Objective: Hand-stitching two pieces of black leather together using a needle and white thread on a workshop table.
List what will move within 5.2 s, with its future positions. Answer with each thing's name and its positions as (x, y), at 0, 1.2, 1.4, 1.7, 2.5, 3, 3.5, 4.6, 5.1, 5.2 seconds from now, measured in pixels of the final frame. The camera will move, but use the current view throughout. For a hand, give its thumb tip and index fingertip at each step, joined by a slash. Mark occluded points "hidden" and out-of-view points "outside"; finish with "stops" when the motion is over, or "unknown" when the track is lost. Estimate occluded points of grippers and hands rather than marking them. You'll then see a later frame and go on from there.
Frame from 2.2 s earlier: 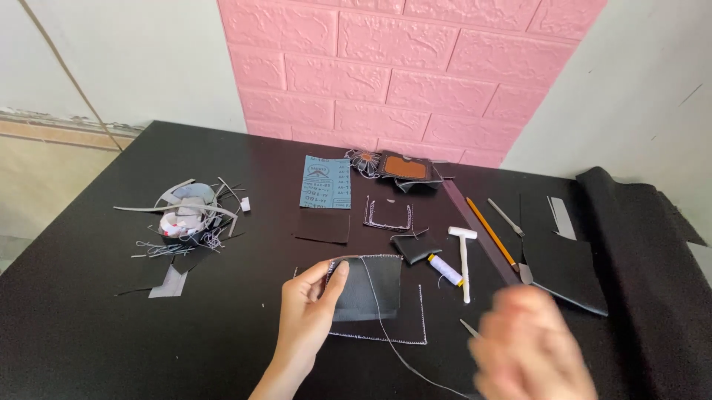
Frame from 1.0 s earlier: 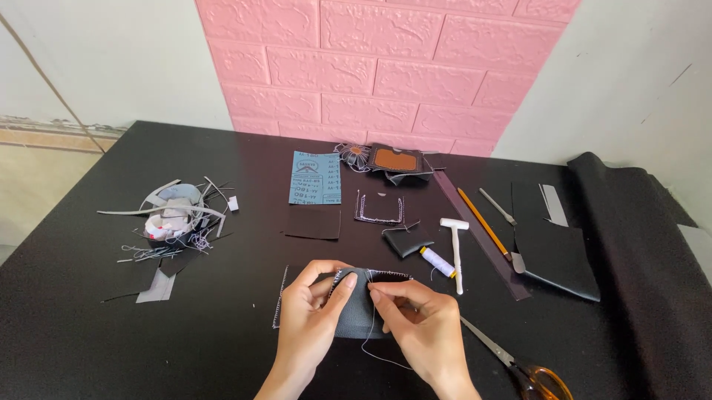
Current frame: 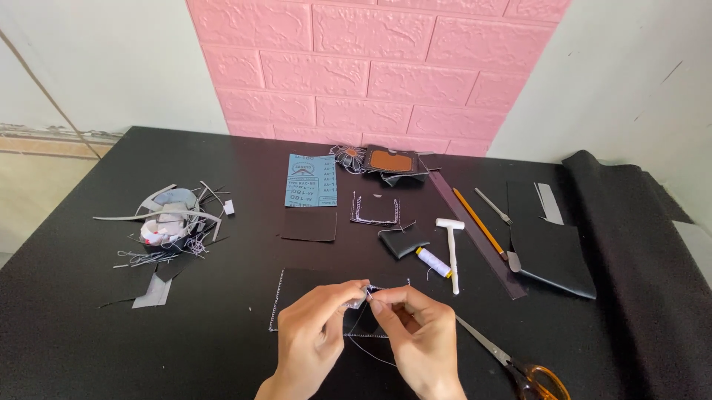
small stitched black leather piece: (362, 308) (373, 303) (376, 304) (379, 309) (373, 304) (361, 301) (373, 306) (345, 302) (347, 304) (343, 294)
needle with white thread: (368, 294) (376, 307) (379, 308) (383, 307) (374, 303) (365, 294) (377, 302) (345, 276) (355, 284) (344, 274)
left hand: (337, 299)/(364, 292) (356, 307)/(369, 304) (360, 308)/(373, 305) (364, 309)/(377, 305) (348, 304)/(365, 299) (344, 292)/(360, 284) (356, 307)/(373, 300) (326, 285)/(346, 275) (334, 288)/(343, 283) (330, 279)/(322, 277)
right hand: (374, 302)/(368, 303) (379, 308)/(380, 311) (381, 308)/(381, 311) (385, 307)/(383, 310) (375, 304)/(373, 306) (367, 296)/(366, 296) (380, 304)/(379, 307) (400, 277)/(393, 288) (389, 248)/(367, 248) (401, 263)/(386, 275)

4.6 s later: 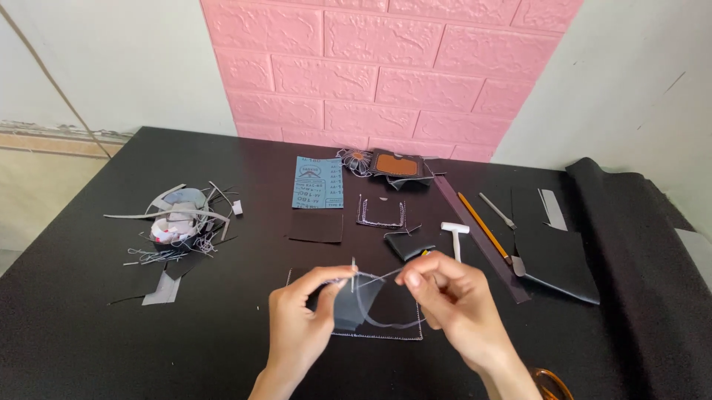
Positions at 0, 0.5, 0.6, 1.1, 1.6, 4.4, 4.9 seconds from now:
small stitched black leather piece: (353, 301) (356, 302) (351, 292) (363, 304) (362, 309) (344, 262) (343, 290)
needle with white thread: (354, 274) (363, 283) (352, 273) (359, 285) (378, 278) hidden hidden
left hand: (335, 283)/(354, 274) (343, 286)/(352, 282) (339, 278)/(332, 276) (347, 282)/(328, 273) (360, 289)/(337, 287) (329, 267)/(336, 267) (328, 268)/(343, 270)
right hand: (408, 276)/(401, 287) (397, 248)/(375, 248) (409, 263)/(394, 275) (402, 268)/(390, 265) (384, 257)/(380, 266) unknown

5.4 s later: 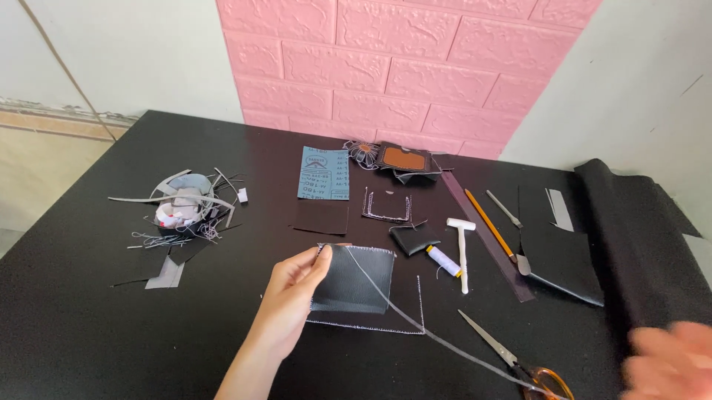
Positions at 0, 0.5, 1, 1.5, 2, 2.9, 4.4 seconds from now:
small stitched black leather piece: (354, 279) (364, 293) (363, 291) (365, 291) (379, 293) (385, 289) (356, 290)
needle with white thread: (423, 330) (377, 276) (370, 273) (373, 273) (380, 295) (381, 303) (353, 265)
left hand: (331, 250)/(355, 246) (355, 266)/(355, 269) (357, 268)/(357, 270) (357, 273)/(356, 276) (354, 291)/(376, 294) (362, 294)/(384, 294) (336, 267)/(332, 246)
right hand: (703, 338)/outside (380, 289)/(375, 294) (372, 279)/(369, 288) (374, 280)/(371, 289) (380, 294)/(380, 304) (383, 302)/(388, 309) (399, 297)/(400, 306)

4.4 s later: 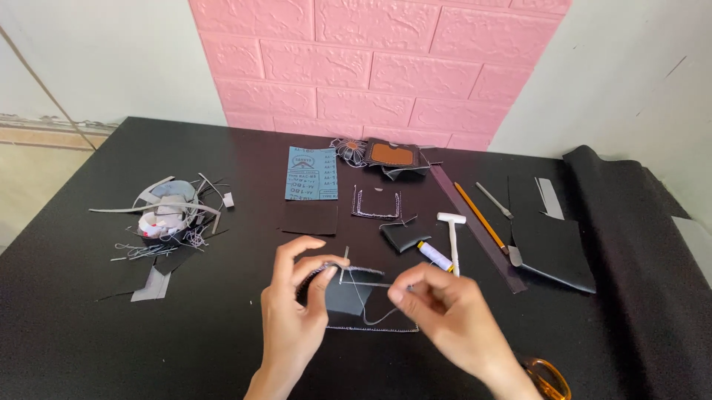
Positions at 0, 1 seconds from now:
small stitched black leather piece: (347, 291) (367, 303)
needle with white thread: (344, 266) (365, 277)
left hand: (326, 270)/(321, 248) (347, 278)/(337, 254)
right hand: (391, 296)/(393, 304) (377, 266)/(369, 267)

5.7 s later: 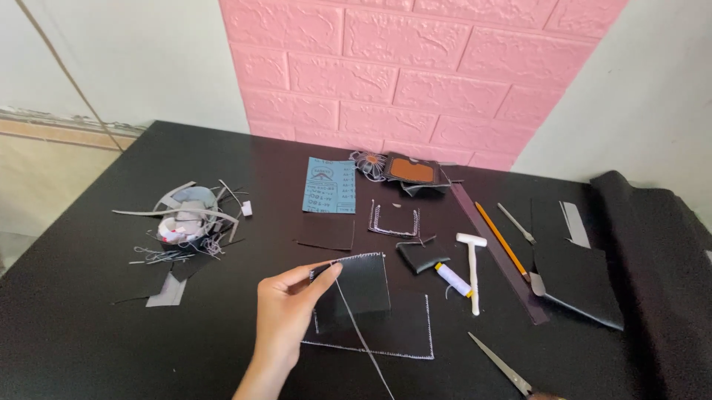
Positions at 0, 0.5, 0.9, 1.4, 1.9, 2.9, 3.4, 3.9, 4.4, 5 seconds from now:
small stitched black leather piece: (353, 286) (353, 297) (351, 294) (353, 312) (356, 311) (356, 308) (357, 310) (371, 305) (374, 312) (362, 313)
needle with white thread: hidden (459, 343) (418, 319) (366, 288) (361, 290) (359, 292) (362, 295) (373, 305) (376, 304) (366, 301)
left hand: (337, 271)/(337, 263) (325, 272)/(342, 276) (322, 266)/(319, 296) (340, 280)/(339, 288) (345, 283)/(346, 289) (346, 287)/(342, 296) (336, 299)/(351, 295) (356, 305)/(365, 304) (367, 311)/(373, 306) (334, 298)/(360, 295)

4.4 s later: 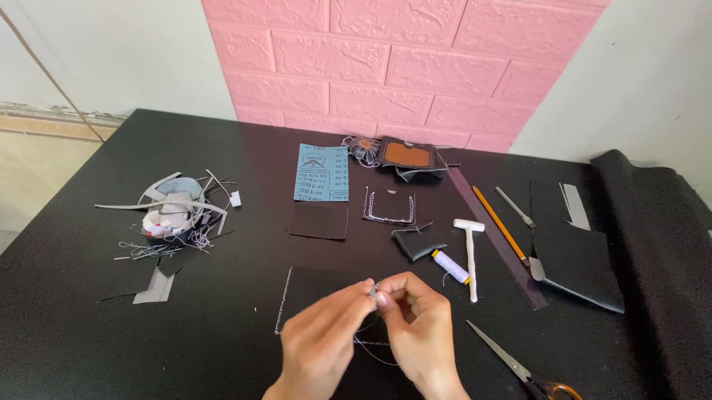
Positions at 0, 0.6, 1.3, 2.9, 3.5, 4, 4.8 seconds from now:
small stitched black leather piece: (373, 302) (360, 304) (361, 306) (356, 311) (335, 284) (341, 289) (371, 320)
needle with white thread: (375, 293) (364, 291) (367, 282) (358, 272) (313, 248) (323, 251) (368, 282)
left hand: (364, 303)/(370, 297) (330, 290)/(357, 286) (351, 292)/(368, 289) (337, 282)/(338, 264) (304, 262)/(290, 246) (311, 267)/(305, 248) (351, 286)/(348, 259)
right hand: (381, 294)/(377, 302) (368, 303)/(368, 309) (371, 296)/(369, 299) (391, 277)/(391, 285) (349, 294)/(336, 258) unknown

